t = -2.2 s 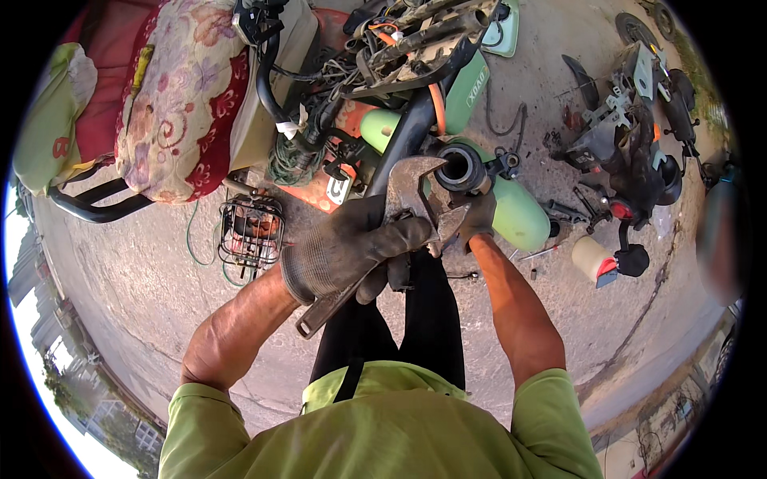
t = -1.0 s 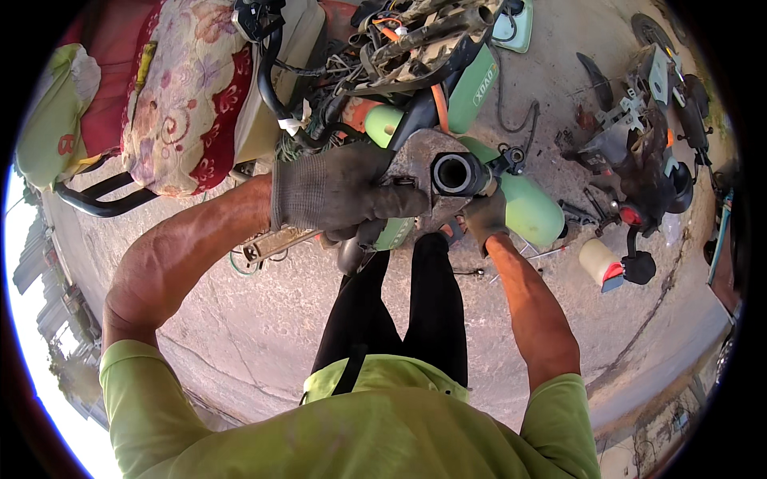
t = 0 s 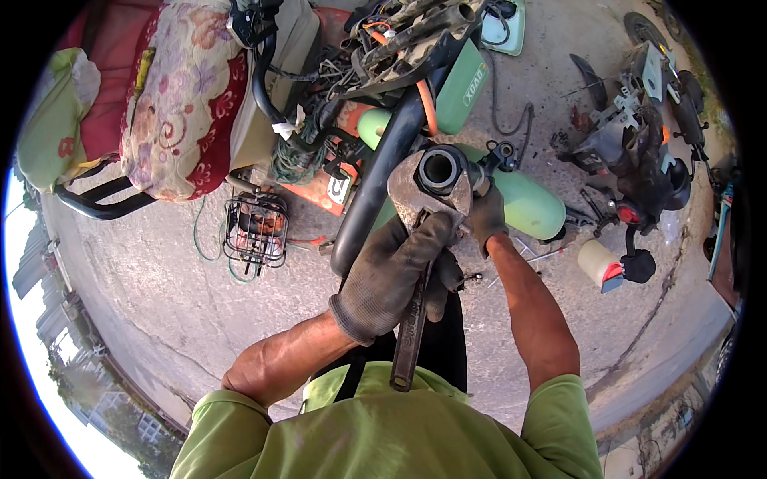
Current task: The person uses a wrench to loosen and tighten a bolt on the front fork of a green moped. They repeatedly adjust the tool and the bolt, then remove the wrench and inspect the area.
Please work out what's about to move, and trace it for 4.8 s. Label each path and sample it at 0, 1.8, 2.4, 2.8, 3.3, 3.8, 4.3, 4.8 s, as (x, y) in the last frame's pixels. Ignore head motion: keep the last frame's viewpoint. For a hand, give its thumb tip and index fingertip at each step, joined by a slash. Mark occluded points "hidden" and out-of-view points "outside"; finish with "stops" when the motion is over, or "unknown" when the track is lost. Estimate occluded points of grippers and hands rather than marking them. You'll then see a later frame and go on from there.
large adjustable wrench: (419, 261) (375, 294) (369, 299) (380, 302) (369, 293) (357, 308) (348, 311) (339, 314)
front fork with green fender: (513, 193) (511, 198) (505, 201) (508, 196) (509, 185) (503, 204) (514, 188) (502, 205)
left hand: (441, 214)/(450, 241) (393, 264)/(402, 276) (385, 277)/(388, 282) (393, 281)/(400, 288) (391, 271)/(397, 280) (376, 296)/(381, 298) (366, 299)/(371, 297) (357, 301)/(363, 303)

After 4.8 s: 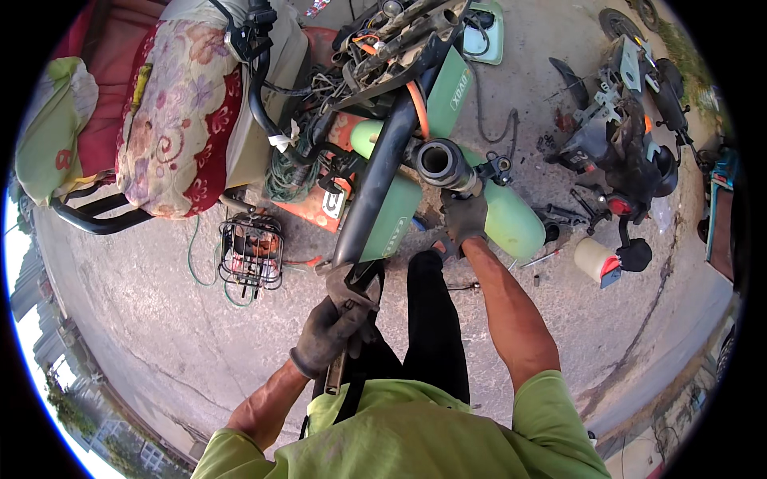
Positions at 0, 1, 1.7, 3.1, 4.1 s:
large adjustable wrench: (344, 321) (386, 251) (391, 263) (403, 260) (320, 311)
front fork with green fender: (496, 207) (504, 194) (503, 193) (507, 194) (522, 208)
steering stem nut: (436, 160) (431, 159) (432, 162) (442, 170) (487, 170)
left hand: (362, 307)/(367, 310) (414, 196)/(426, 229) (421, 195)/(432, 235) (437, 197)/(432, 235) (317, 294)/(319, 294)
right hand: (443, 187)/(457, 177) (450, 194)/(457, 180) (450, 197)/(459, 180) (451, 200)/(460, 186) (469, 201)/(473, 201)

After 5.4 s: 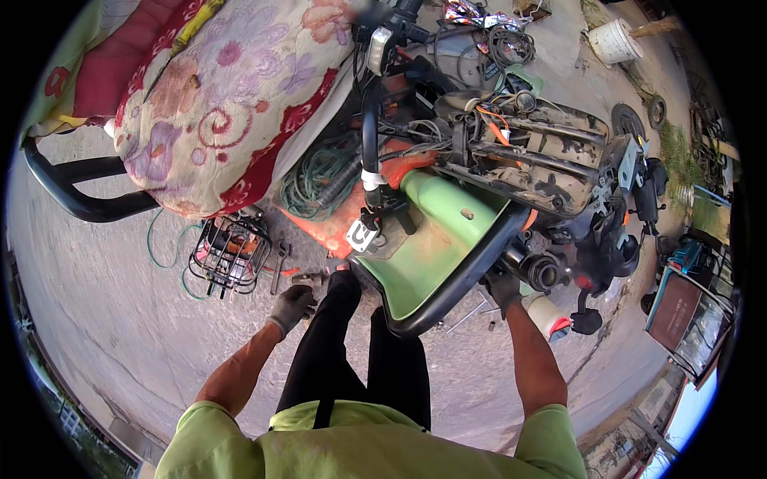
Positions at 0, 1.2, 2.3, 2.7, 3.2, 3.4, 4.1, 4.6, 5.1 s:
left hand: (310, 294)/(312, 291) (437, 235)/(408, 209) (438, 236)/(411, 208) (435, 236)/(410, 207) (358, 225)/(343, 190) (356, 232)/(350, 195) (442, 264)/(416, 239) (465, 260)/(437, 244) (478, 273)/(455, 256)
right hand: (482, 265)/(483, 270) (452, 343)/(449, 343) (440, 348)/(439, 348) (446, 321)/(444, 321) (452, 281)/(459, 275) (454, 268)/(463, 262) (420, 331)/(414, 327) (520, 314)/(511, 308) (555, 242)/(557, 231)

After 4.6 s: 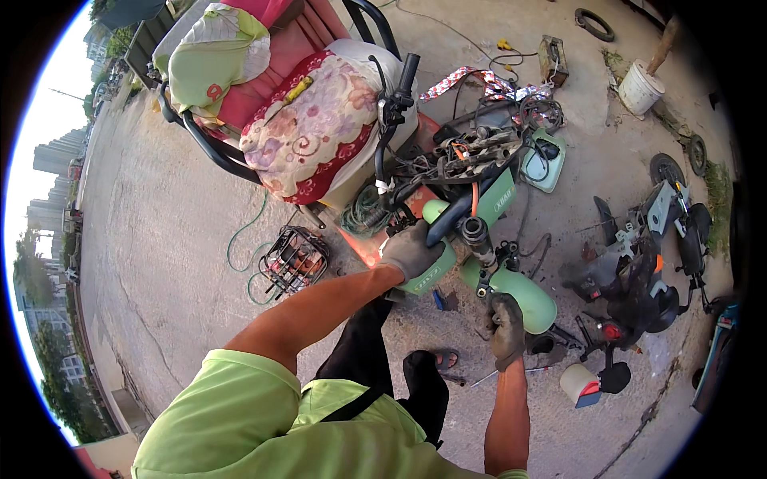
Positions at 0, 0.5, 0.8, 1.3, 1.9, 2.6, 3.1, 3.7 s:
left hand: (443, 246)/(425, 235) (453, 256)/(439, 247) (455, 258)/(442, 249) (457, 261)/(445, 250) (425, 213)/(438, 228) (448, 186)/(455, 190) (449, 180)/(458, 183) (438, 187)/(446, 201)
right hand: (494, 303)/(489, 301) (480, 203)/(484, 198) (505, 199)/(510, 200) (499, 204)/(511, 204) (494, 201)/(504, 199) stops

